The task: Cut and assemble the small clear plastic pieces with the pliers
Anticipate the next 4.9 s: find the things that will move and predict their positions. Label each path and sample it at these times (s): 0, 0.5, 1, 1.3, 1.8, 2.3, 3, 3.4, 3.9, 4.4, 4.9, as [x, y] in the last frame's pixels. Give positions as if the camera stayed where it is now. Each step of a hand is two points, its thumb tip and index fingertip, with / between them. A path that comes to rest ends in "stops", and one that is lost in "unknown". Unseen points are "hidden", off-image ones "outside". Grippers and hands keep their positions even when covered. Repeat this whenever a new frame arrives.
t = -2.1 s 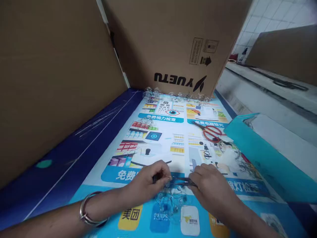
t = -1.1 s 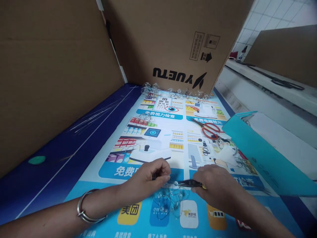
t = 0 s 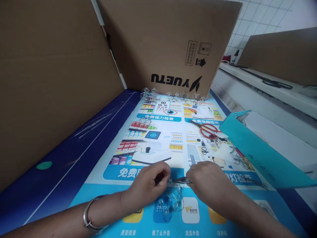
black and yellow pliers: [186, 180] [187, 178] [189, 183] [187, 182] [184, 172] [178, 168] [187, 168] [182, 169] [178, 169] [177, 168] [181, 171]
clear plastic bead and wire cluster: [169, 198] [170, 196] [173, 195] [173, 195] [172, 188] [170, 183] [169, 185] [169, 183] [168, 184] stops
left hand: [165, 177]/[168, 177] [164, 177]/[168, 179] [168, 176]/[170, 178] [167, 177]/[170, 179] [164, 175]/[167, 176] [161, 172]/[164, 174] [162, 167]/[165, 170] [162, 167]/[165, 169] [161, 169]/[165, 170] [161, 169]/[166, 171] [161, 169]/[167, 172]
right hand: [196, 179]/[199, 187] [195, 178]/[198, 184] [193, 185]/[201, 189] [199, 179]/[200, 189] [200, 177]/[198, 182] [191, 173]/[190, 174] [193, 168]/[194, 170] [189, 168]/[190, 172] [189, 170]/[188, 174] [188, 171]/[186, 173] [188, 169]/[189, 174]

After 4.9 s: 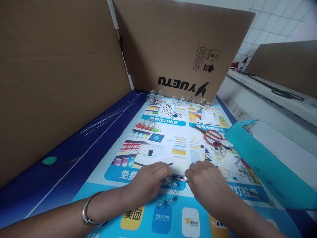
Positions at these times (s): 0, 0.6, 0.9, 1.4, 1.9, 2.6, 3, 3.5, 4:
clear plastic bead and wire cluster: [167, 192] [166, 189] [166, 186] [166, 184] [166, 185] [166, 185] [165, 182] [168, 182] [168, 182]
left hand: [163, 175]/[169, 179] [162, 171]/[166, 177] [162, 170]/[166, 174] [163, 171]/[168, 176] [163, 173]/[168, 178] [164, 172]/[167, 177] [165, 168]/[165, 172] [165, 172]/[168, 176] [167, 174]/[167, 179]
right hand: [191, 178]/[192, 183] [187, 178]/[190, 182] [185, 179]/[187, 183] [185, 180]/[185, 181] [184, 183]/[186, 184] [184, 181]/[187, 182] [184, 180]/[187, 181] [188, 177]/[188, 179] [192, 175]/[187, 172]

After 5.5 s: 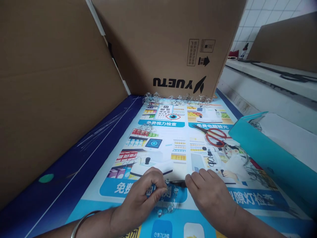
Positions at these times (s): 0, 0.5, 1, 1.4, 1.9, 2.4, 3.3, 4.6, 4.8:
black and yellow pliers: [183, 184] [189, 175] [190, 163] [157, 157] [151, 153] [147, 155] [191, 159] [186, 171] [191, 169]
clear plastic bead and wire cluster: [167, 200] [164, 197] [164, 199] [163, 212] [163, 214] [164, 217] [160, 195] [165, 193] [165, 193]
left hand: [163, 187]/[162, 192] [163, 179]/[161, 180] [163, 182]/[165, 183] [166, 199]/[167, 197] [167, 203]/[167, 202] [167, 205]/[168, 202] [161, 174]/[168, 180] [168, 173]/[167, 181] [167, 174]/[165, 180]
right hand: [192, 185]/[187, 181] [190, 178]/[190, 175] [188, 167]/[189, 155] [159, 159]/[165, 157] [151, 156]/[158, 152] [150, 156]/[155, 154] [195, 161]/[198, 161] [195, 171]/[192, 167] [190, 173]/[193, 172]

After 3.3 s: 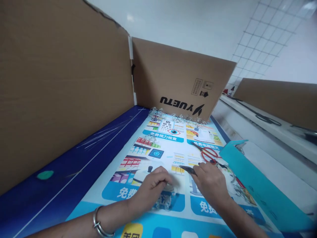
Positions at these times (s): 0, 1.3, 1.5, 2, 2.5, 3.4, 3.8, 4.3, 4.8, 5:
black and yellow pliers: [191, 171] [187, 180] [190, 180] [183, 185] [188, 187] stops
left hand: [167, 180]/[173, 186] [174, 179]/[171, 187] [173, 180]/[170, 186] [174, 183]/[170, 189] [171, 185]/[174, 183] [166, 192]/[176, 186] [158, 194]/[178, 187] [158, 193]/[175, 190] [165, 192]/[176, 187] [168, 186]/[173, 187]
right hand: [194, 172]/[196, 173] [195, 181]/[192, 178] [189, 183]/[192, 183] [180, 189]/[185, 193] [186, 190]/[192, 195] [186, 192]/[190, 196] stops

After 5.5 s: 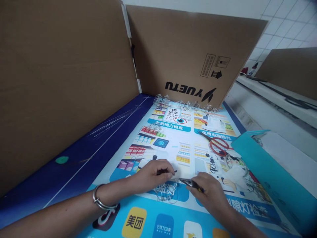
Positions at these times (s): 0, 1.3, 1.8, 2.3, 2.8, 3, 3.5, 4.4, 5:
black and yellow pliers: [192, 184] [186, 179] [185, 179] [183, 179] [180, 177] [179, 176] [178, 176] [178, 174] [182, 174]
clear plastic bead and wire cluster: [165, 189] [162, 190] [157, 190] [160, 190] [160, 190] [159, 189] [159, 189] [159, 187] [162, 187]
left hand: [171, 175]/[174, 177] [168, 175]/[171, 176] [167, 176]/[166, 179] [170, 173]/[167, 176] [170, 169]/[165, 172] [169, 168]/[164, 172] [169, 167]/[164, 171] [168, 165]/[165, 170] [169, 171]/[169, 170]
right hand: [189, 187]/[192, 187] [183, 182]/[185, 181] [183, 182]/[184, 181] [182, 182]/[184, 182] [181, 179]/[181, 176] [181, 177]/[181, 176] [183, 176]/[182, 173] [180, 173]/[182, 175] [180, 178]/[188, 184]

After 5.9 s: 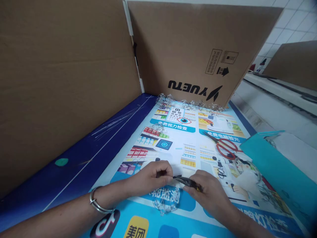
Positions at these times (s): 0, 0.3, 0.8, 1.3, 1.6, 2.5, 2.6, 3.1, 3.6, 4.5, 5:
black and yellow pliers: [188, 182] [185, 189] [186, 185] [187, 185] [187, 187] [186, 186] [186, 187] [185, 185] [185, 187] stops
right hand: [186, 186]/[192, 190] [189, 188]/[188, 188] [190, 186]/[191, 187] [188, 187]/[191, 189] [188, 187]/[190, 189] [187, 189]/[190, 190] [188, 189]/[191, 191] [187, 189]/[190, 191] [186, 190]/[189, 190] [186, 191]/[190, 191] [190, 192]/[192, 194]

